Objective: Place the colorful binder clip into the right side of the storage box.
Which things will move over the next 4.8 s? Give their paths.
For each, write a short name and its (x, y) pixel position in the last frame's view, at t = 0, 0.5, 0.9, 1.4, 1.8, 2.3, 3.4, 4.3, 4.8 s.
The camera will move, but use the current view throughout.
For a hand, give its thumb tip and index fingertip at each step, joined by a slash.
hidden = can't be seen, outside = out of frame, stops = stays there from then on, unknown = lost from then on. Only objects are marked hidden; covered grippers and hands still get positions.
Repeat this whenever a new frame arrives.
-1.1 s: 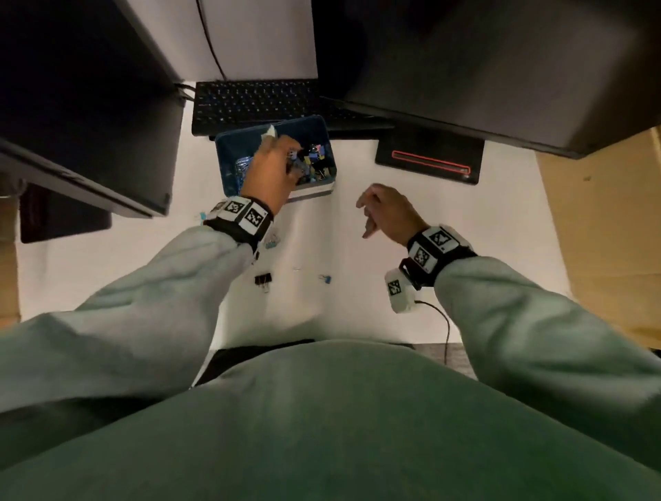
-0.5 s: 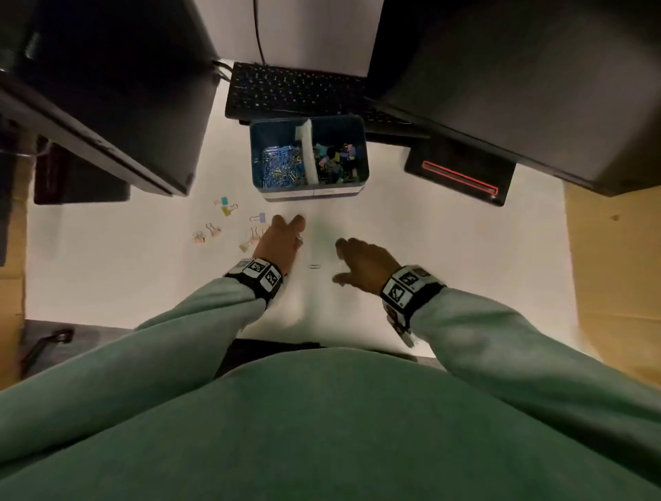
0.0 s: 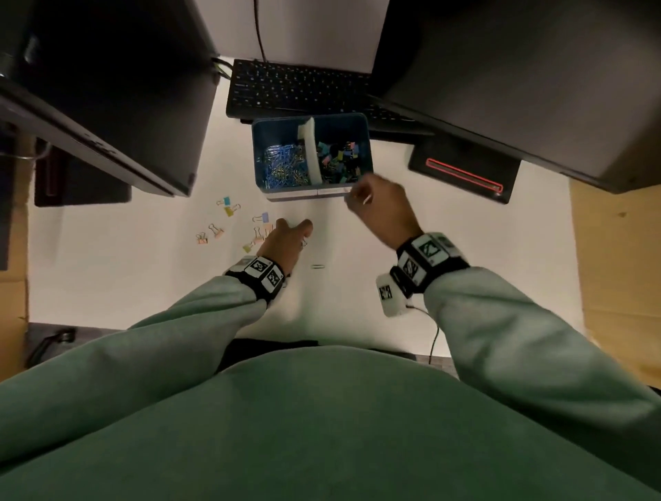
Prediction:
black binder clip: (282, 275) (282, 275) (307, 245) hidden hidden hidden hidden hidden hidden
white binder clip: (304, 243) (288, 214) (333, 155) hidden hidden hidden hidden hidden hidden
left hand: (299, 244)/(305, 235) (293, 224)/(296, 214) (335, 162)/(345, 148) (220, 236)/(205, 212) (222, 239)/(223, 235) (305, 193)/(305, 188) (230, 216)/(223, 209) (237, 220)/(224, 215) (228, 246)/(217, 256)
right hand: (347, 203)/(352, 202) (295, 284)/(283, 264) (302, 251)/(300, 246) (280, 216)/(277, 191) (256, 246)/(250, 218) (300, 241)/(294, 233) (275, 232)/(271, 216) (264, 232)/(263, 239) (247, 241)/(251, 232)

